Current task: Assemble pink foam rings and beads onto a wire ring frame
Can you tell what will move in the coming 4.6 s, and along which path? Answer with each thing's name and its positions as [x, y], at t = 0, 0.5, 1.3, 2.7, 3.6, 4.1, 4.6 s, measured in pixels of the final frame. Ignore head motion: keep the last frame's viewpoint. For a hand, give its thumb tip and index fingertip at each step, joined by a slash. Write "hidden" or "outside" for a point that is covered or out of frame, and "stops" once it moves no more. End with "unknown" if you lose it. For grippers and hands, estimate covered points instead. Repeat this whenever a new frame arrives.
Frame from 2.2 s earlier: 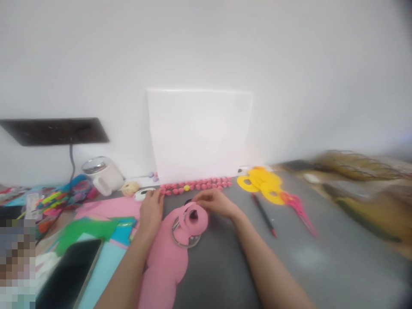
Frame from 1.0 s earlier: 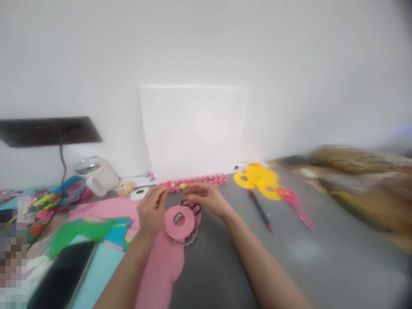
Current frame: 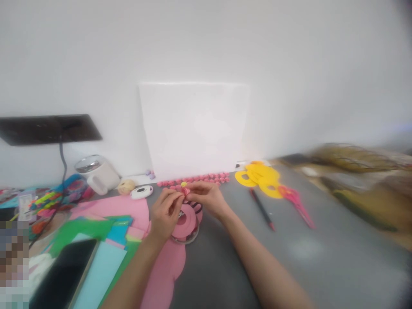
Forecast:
small pink rolled rose bead: [185, 191] [185, 193] [186, 196] [184, 194] [184, 194] [191, 187] [227, 184]
right hand: [188, 199]/[186, 188] [188, 200]/[184, 189] [188, 199]/[183, 194] [187, 198]/[183, 189] [185, 202]/[183, 189] [193, 191]/[193, 186] [227, 186]/[228, 184]

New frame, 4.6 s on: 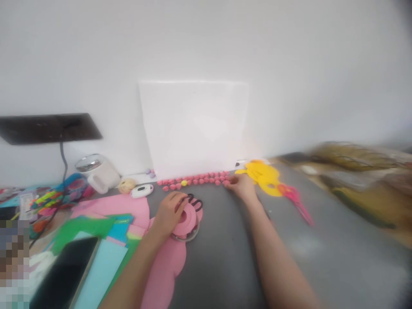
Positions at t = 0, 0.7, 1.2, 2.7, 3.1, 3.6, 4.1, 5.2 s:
left hand: [186, 200]/[190, 199] [187, 202]/[185, 203] [178, 191]/[178, 190] [182, 194]/[180, 198] [180, 193]/[178, 197] [182, 195]/[178, 199] stops
right hand: [226, 185]/[227, 183] [218, 184]/[220, 184] [182, 208]/[182, 205] [188, 194]/[183, 189] [188, 193]/[186, 192] [187, 198]/[181, 196] [185, 201]/[183, 198] [185, 198]/[181, 199]

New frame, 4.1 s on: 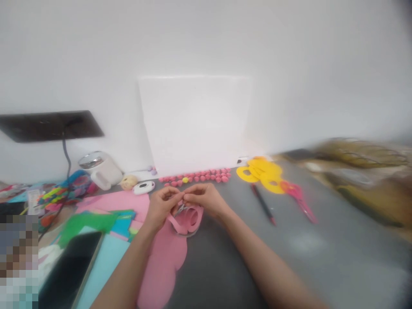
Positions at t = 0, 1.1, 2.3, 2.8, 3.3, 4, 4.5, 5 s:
right hand: [185, 198]/[184, 195] [186, 196]/[182, 196] [187, 195]/[186, 191] [186, 195]/[186, 190] [186, 195]/[186, 190] [186, 196]/[187, 189] [187, 194]/[185, 185] [188, 194]/[186, 184]

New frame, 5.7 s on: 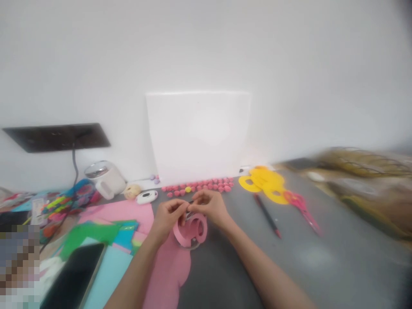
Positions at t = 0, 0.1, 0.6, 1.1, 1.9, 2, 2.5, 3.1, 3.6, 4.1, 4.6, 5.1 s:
pink paper spiral: [191, 230] [191, 230] [191, 231] [191, 239] [190, 231] [192, 232] [193, 223] [190, 220] stops
left hand: [188, 204]/[187, 212] [188, 204]/[188, 213] [190, 207]/[189, 218] [194, 216]/[188, 230] [188, 205]/[184, 217] [188, 205]/[186, 216] [188, 203]/[191, 211] [187, 202]/[189, 208] [188, 203]/[190, 206] [188, 203]/[190, 203] [187, 203]/[189, 204] [187, 202]/[188, 208]
right hand: [189, 210]/[194, 201] [189, 211]/[194, 201] [187, 218]/[193, 205] [187, 234]/[187, 204] [190, 210]/[187, 204] [190, 208]/[187, 203] [195, 197]/[194, 197] [196, 199]/[195, 191] [196, 198]/[199, 193] [195, 201]/[200, 201] [196, 201]/[196, 201] [197, 200]/[197, 196]

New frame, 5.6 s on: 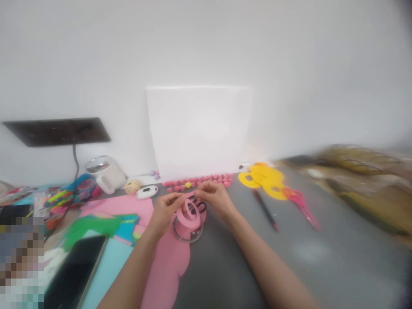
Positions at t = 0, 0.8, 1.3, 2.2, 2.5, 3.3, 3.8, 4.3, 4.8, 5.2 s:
pink paper spiral: [189, 215] [189, 214] [189, 213] [188, 211] [188, 211] [188, 208] stops

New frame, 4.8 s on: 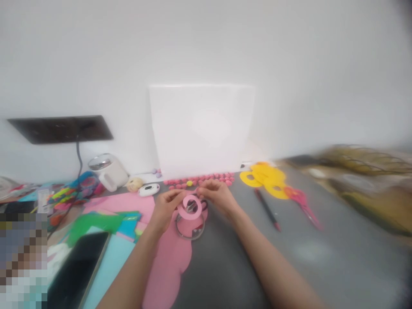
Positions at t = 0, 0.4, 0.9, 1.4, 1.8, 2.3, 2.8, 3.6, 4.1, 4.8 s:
pink paper spiral: [191, 206] [191, 206] [190, 203] [194, 206] [192, 206] [191, 205] [194, 205] [196, 197] [193, 198] [193, 203]
left hand: [187, 194]/[188, 193] [187, 194]/[188, 193] [187, 194]/[189, 192] [191, 195]/[191, 197] [190, 195]/[192, 196] [190, 194]/[192, 196] [192, 197]/[192, 201] [192, 200]/[193, 203] [191, 199]/[192, 196] [191, 197]/[194, 196]

